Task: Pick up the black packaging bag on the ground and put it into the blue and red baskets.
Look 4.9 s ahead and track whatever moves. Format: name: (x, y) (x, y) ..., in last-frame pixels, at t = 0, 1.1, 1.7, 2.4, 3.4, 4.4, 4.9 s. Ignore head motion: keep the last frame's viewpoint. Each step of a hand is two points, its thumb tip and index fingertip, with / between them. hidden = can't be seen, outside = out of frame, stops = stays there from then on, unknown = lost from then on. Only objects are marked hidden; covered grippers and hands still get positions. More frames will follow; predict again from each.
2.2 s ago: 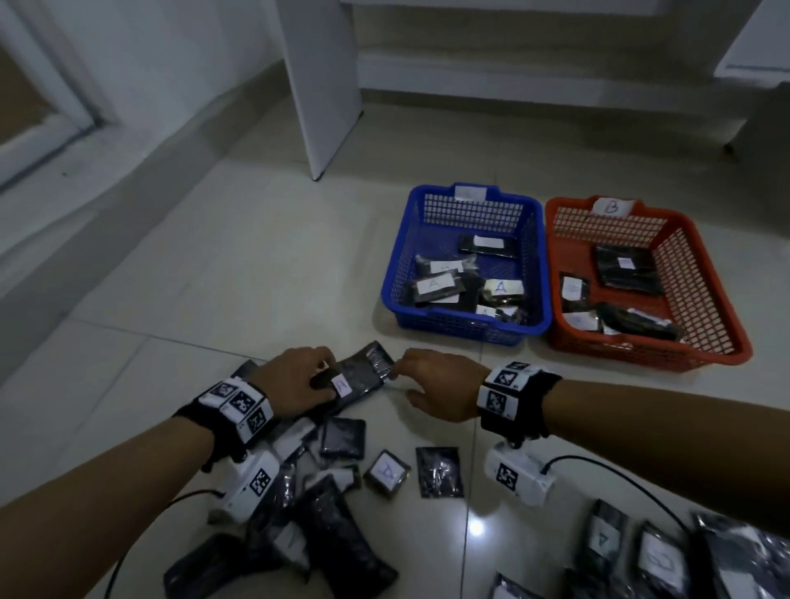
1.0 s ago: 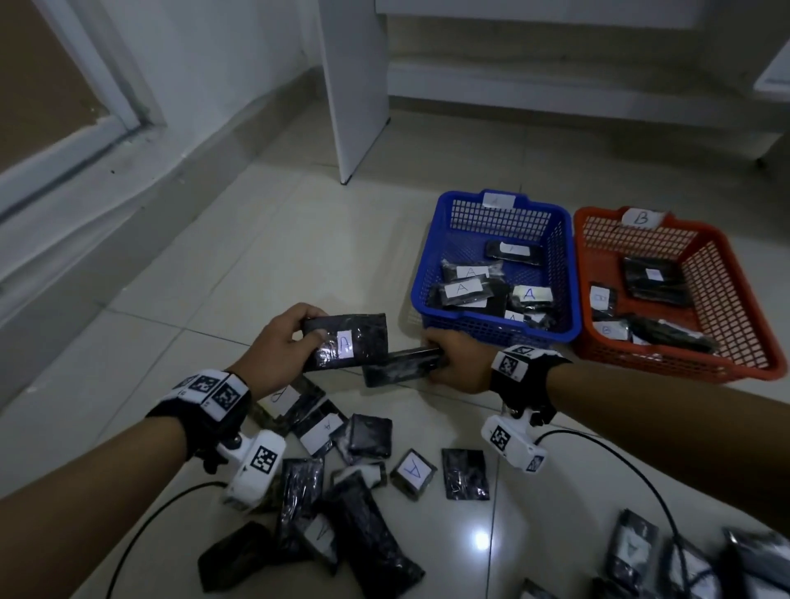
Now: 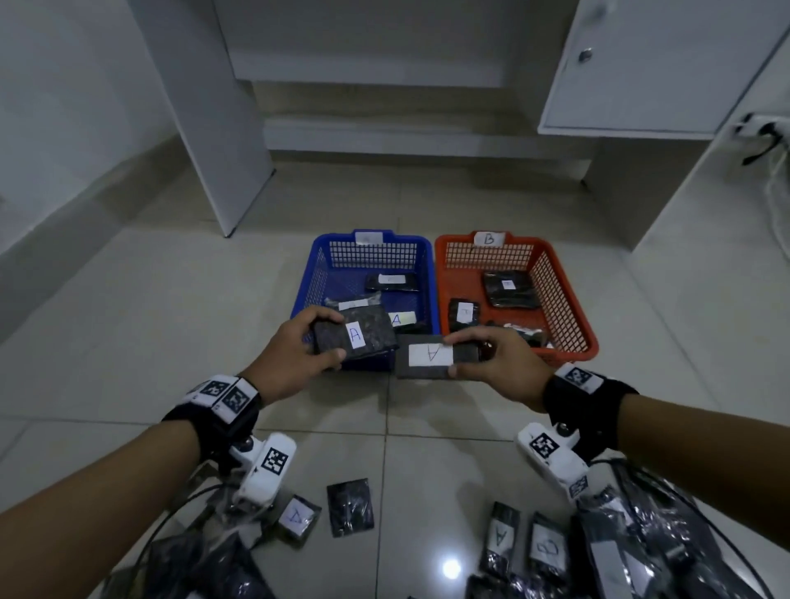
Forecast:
wide black bag labeled A: (355, 333) (337, 332) (348, 331) stops
flat rectangular dark bag labeled A: (434, 356) (391, 316) stops
square black bag labeled A: (260, 492) (260, 492) (259, 489) (262, 428) (330, 333) stops
small thick black bag labeled A: (296, 517) (296, 517) (296, 517) (321, 434) (381, 309) (383, 333) (383, 333)
small thin black bag with white label: hidden hidden hidden (232, 500) (232, 500) (240, 497) (255, 455)
left hand: (342, 352)/(342, 323) (308, 343)/(312, 342) (244, 491)/(252, 458) (252, 435)/(251, 420) (323, 332)/(324, 312) (240, 504)/(239, 487) (240, 473)/(245, 453)
right hand: (450, 368)/(445, 341) (397, 330)/(388, 307) (323, 439)/(319, 424) (336, 454)/(304, 421) (395, 320)/(391, 302) (292, 527)/(287, 494) (359, 511)/(349, 489)

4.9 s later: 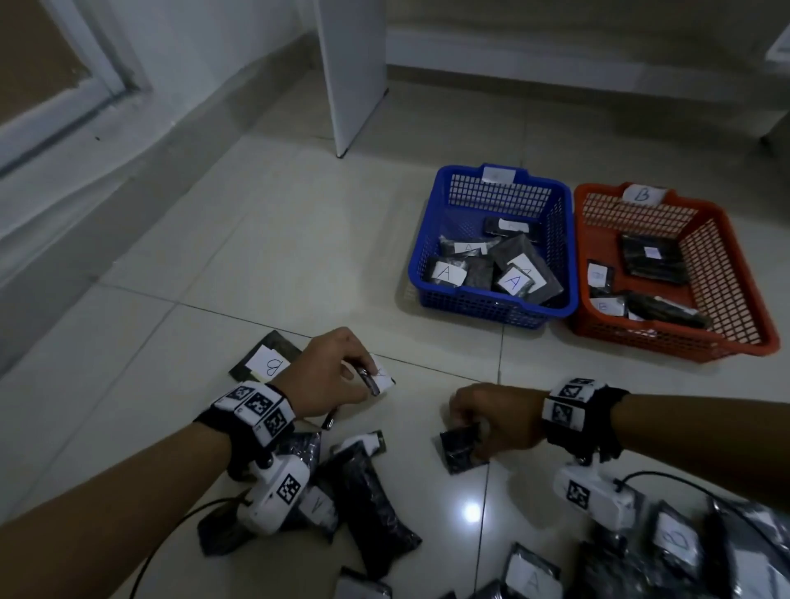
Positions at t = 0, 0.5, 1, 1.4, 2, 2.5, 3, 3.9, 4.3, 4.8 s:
small thin black bag with white label: (375, 377) (388, 361) (422, 359) (470, 354) (467, 272) (461, 279) (461, 279) (461, 279) (461, 279) hidden
thin square glossy black bag: (462, 448) (460, 352) (480, 369) (537, 354) (529, 251) (493, 274) stops
large flat black bag labeled B: (267, 362) (267, 362) (267, 362) (267, 362) hidden hidden (280, 366) (310, 330) (397, 298) (452, 271)
small flat black bag with white label: hidden (323, 405) (323, 405) (323, 405) (323, 405) (323, 405) (323, 405) (378, 345) (480, 309) (563, 310)
left hand: (367, 391)/(374, 373) (393, 365)/(382, 332) (433, 359)/(429, 325) (481, 356)/(481, 327) (478, 268)/(485, 254) (430, 283)/(429, 277) (285, 365)/(272, 332) (314, 317)/(295, 283) (392, 301)/(384, 277) (446, 274)/(431, 236)
right hand: (473, 453)/(466, 430) (469, 367)/(476, 362) (496, 365)/(494, 363) (559, 361)/(548, 329) (554, 249)/(550, 241) (548, 273)/(531, 257) (372, 385)/(370, 370) (388, 350)/(400, 342) (484, 313)/(483, 303) (575, 311)/(580, 303)

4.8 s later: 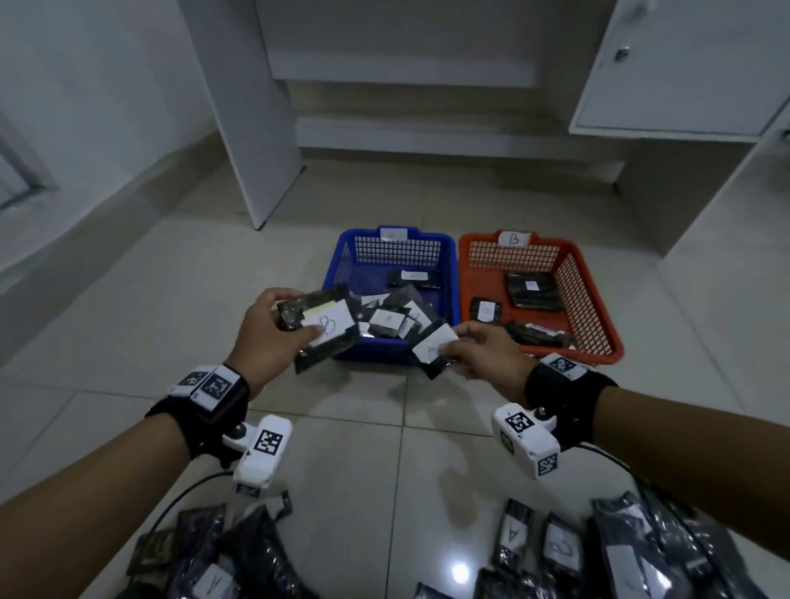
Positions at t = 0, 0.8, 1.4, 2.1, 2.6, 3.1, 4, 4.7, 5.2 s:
large flat black bag labeled B: (322, 326) (286, 340) (442, 296) (549, 309) (540, 320) stops
small flat black bag with white label: (434, 347) (352, 310) (354, 313) (357, 315) (357, 315) (357, 315) (357, 315) hidden hidden
narrow black bag labeled A: (513, 534) (513, 534) (513, 534) (513, 534) (513, 534) (515, 530) (459, 412) (361, 308) (364, 313)
small black bag labeled B: (562, 546) (562, 546) (562, 546) (562, 546) (562, 546) (561, 549) (517, 413) (518, 319) (514, 326)
left hand: (322, 329)/(304, 298) (276, 332)/(263, 306) (387, 346)/(379, 309) (443, 422)/(447, 406) (466, 458)/(471, 446) (532, 553)/(527, 498) (455, 424)/(466, 401) (372, 305)/(355, 289) (342, 322)/(334, 313)
right hand: (440, 347)/(444, 339) (355, 303)/(361, 281) (461, 297)/(473, 265) (566, 303)/(566, 302) (545, 390)/(533, 380) (565, 558)/(550, 504) (525, 421)/(525, 408) (526, 313)/(527, 305) (508, 314)/(499, 301)

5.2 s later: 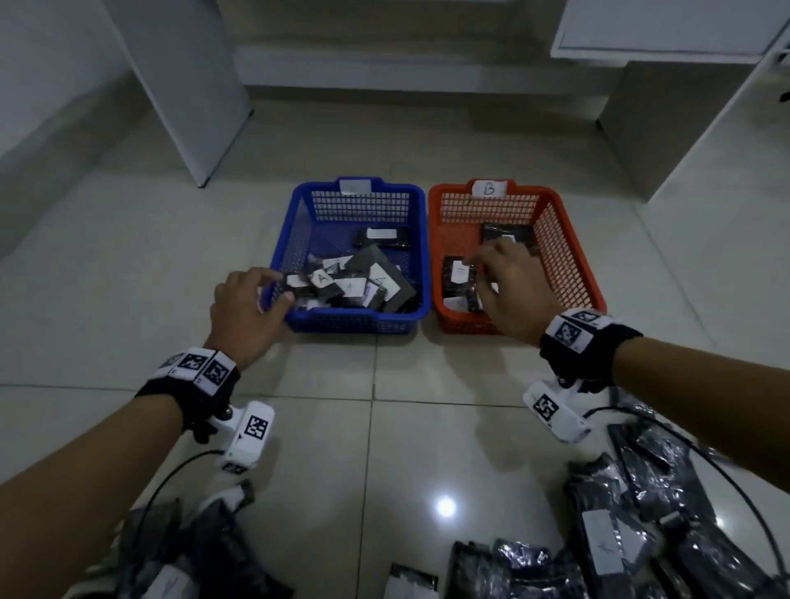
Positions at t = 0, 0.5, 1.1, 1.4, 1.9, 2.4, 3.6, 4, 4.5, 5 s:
long bulky black bag: (228, 556) (228, 556) (221, 514) (232, 453) (240, 437) (245, 360) (333, 270) (334, 262) (305, 261) (305, 261)
small slim olive-black bag labeled A: (228, 498) (228, 498) (247, 455) (264, 415) (272, 398) (326, 327) (390, 284) stops
left hand: (290, 295)/(281, 284) (176, 498)/(177, 476) (187, 480)/(178, 474) (177, 441)/(190, 429) (195, 470)/(185, 451) (215, 372)/(183, 352) (328, 258)/(321, 248) (314, 273)/(313, 254) (231, 332)/(231, 333) (132, 554)/(139, 507)
right hand: (479, 276)/(469, 261) (268, 479)/(252, 456) (246, 467)/(246, 446) (269, 429)/(265, 415) (278, 387)/(286, 392) (340, 314)/(341, 319) (399, 290)/(405, 294) (403, 288)/(404, 283) (348, 354)/(340, 340) (216, 529)/(224, 506)

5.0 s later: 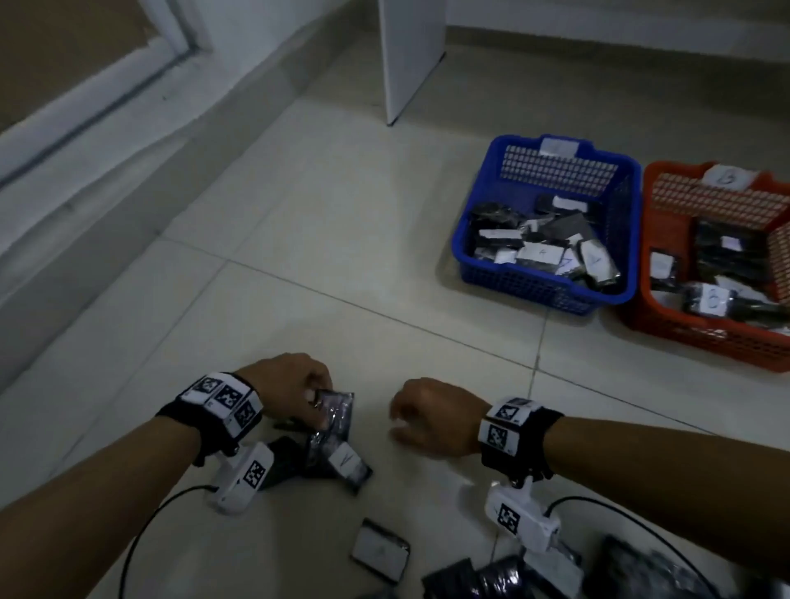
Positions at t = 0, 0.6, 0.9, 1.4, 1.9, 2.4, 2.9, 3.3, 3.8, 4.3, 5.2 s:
long shiny black bag labeled A: (330, 422) (351, 375) (396, 356) (475, 269) (526, 242) (519, 242) stops
small narrow black bag with white label: (348, 463) (394, 404) (456, 364) (554, 311) (597, 222) (584, 232) stops
thick black bag with red A label: (284, 461) (284, 461) (284, 461) (284, 461) (284, 461) (284, 461) (284, 461) (261, 503) (291, 411) (399, 357) (541, 203)
small gold-black bag labeled A: (297, 408) (297, 408) (297, 408) (297, 408) (297, 408) (297, 408) (297, 408) (296, 408) (354, 377) (471, 334) (586, 260)
left hand: (325, 422)/(328, 388) (348, 389)/(343, 368) (382, 375)/(375, 352) (468, 264)/(461, 235) (512, 251)/(502, 233) (463, 269)/(459, 259) (295, 455)/(275, 410) (258, 532)/(266, 478) (303, 443)/(284, 406) (421, 390)/(407, 341) (551, 191)/(550, 165)
right hand: (393, 430)/(394, 414) (397, 405)/(395, 386) (459, 370)/(465, 356) (570, 312)/(576, 296) (611, 222)/(626, 219) (595, 247)/(604, 225) (383, 398)/(373, 374) (309, 421)/(290, 388) (369, 364)/(363, 376) (491, 326)/(478, 330) (604, 252)/(598, 244)

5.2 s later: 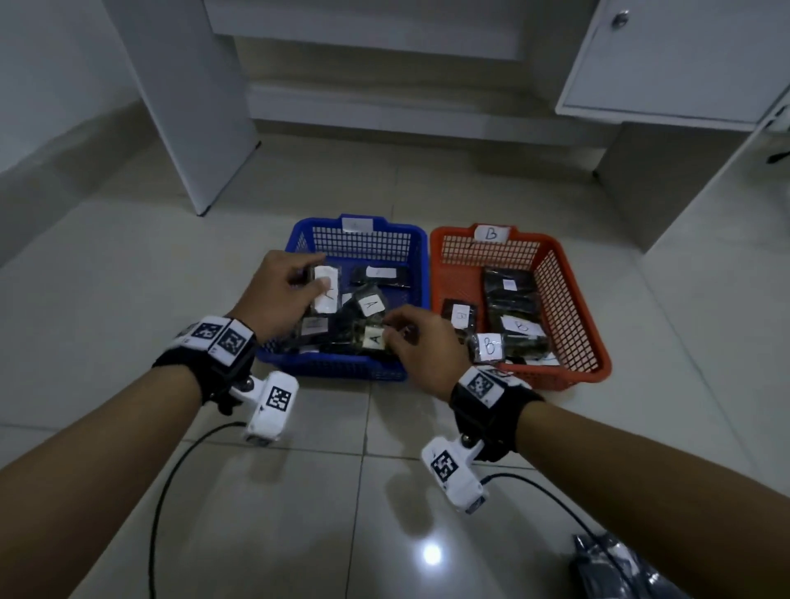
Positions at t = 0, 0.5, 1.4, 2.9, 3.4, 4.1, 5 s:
black bag with large white A label: outside outside outside (275, 487) (295, 327) stops
square matte black bag labeled A: outside outside outside (339, 481) (398, 307) (370, 301) (370, 301)
square black bag with broad A label: outside outside outside outside outside outside (404, 571)
left hand: (326, 278)/(323, 252) (340, 310)/(346, 269) outside (267, 494)/(275, 469) (293, 336)/(284, 315) (294, 364)/(284, 351) outside
right hand: (387, 327)/(383, 318) (385, 347)/(384, 323) outside (355, 483)/(344, 451) (420, 293)/(409, 280) (389, 334)/(385, 313) outside/(393, 560)

